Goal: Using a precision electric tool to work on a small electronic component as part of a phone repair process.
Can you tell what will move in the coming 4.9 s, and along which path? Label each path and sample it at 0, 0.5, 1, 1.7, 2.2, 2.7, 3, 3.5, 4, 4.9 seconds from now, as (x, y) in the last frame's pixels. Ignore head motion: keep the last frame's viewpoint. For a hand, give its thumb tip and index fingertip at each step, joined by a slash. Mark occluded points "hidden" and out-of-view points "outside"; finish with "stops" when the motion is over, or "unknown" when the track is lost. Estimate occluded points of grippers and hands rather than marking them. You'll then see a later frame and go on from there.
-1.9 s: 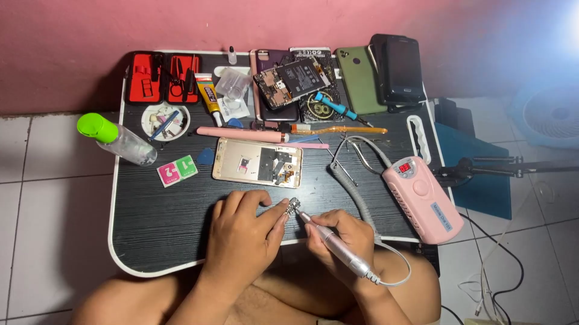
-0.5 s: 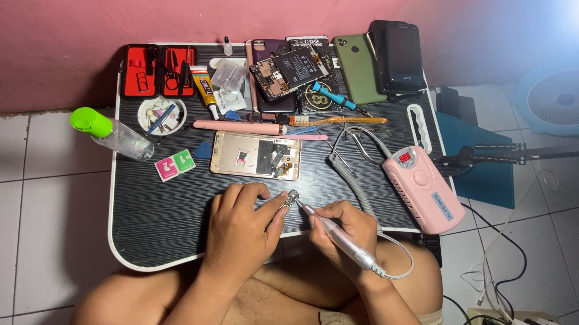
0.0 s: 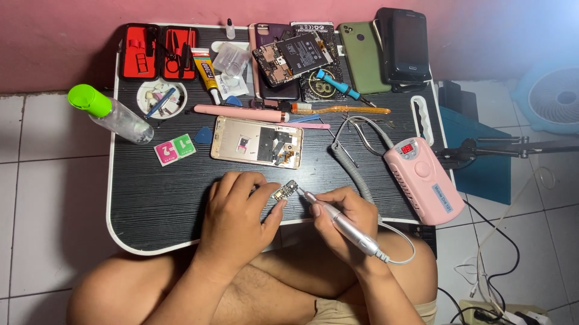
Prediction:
silver-pink rotary tool handpiece: (345, 226) (349, 222) (353, 220) (334, 218) stops
left hand: (283, 201)/(277, 188) (290, 213)/(275, 178) (273, 205)/(270, 193) (271, 203)/(269, 195) (273, 205)/(270, 200) stops
right hand: (315, 206)/(319, 200) (322, 200)/(325, 192) (318, 204)/(320, 196) (301, 207)/(304, 199) (302, 205)/(303, 198) (304, 208)/(307, 203) stops

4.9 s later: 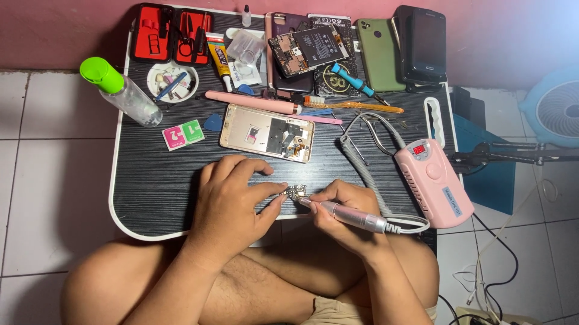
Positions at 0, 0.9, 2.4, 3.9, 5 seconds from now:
left hand: (279, 197)/(277, 195) (279, 197)/(277, 195) (280, 197)/(279, 194) (282, 197)/(286, 187) (281, 198)/(286, 170)

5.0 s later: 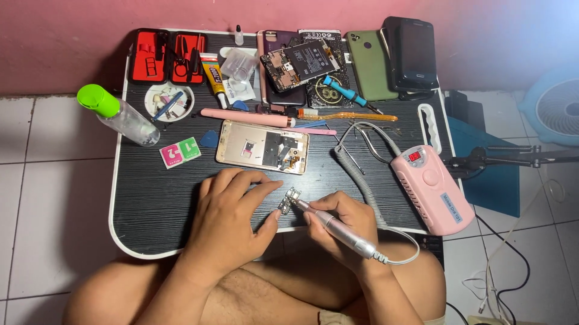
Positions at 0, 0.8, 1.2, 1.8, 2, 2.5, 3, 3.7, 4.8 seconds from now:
left hand: (277, 213)/(281, 184) (285, 215)/(297, 188) stops

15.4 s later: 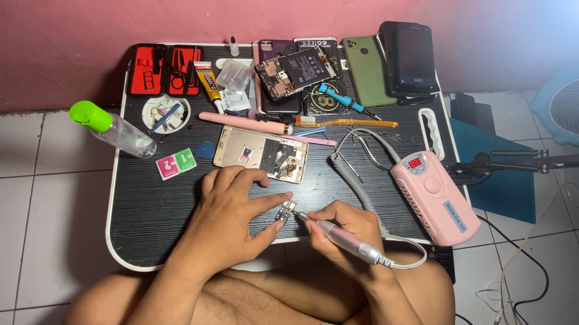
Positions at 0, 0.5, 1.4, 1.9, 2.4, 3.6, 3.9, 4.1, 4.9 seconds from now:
silver-pink rotary tool handpiece: (342, 237) (341, 237) (343, 233) (342, 222) stops
left hand: (280, 225)/(290, 198) (281, 224)/(290, 198) (277, 229)/(289, 202) (278, 229)/(280, 206) stops

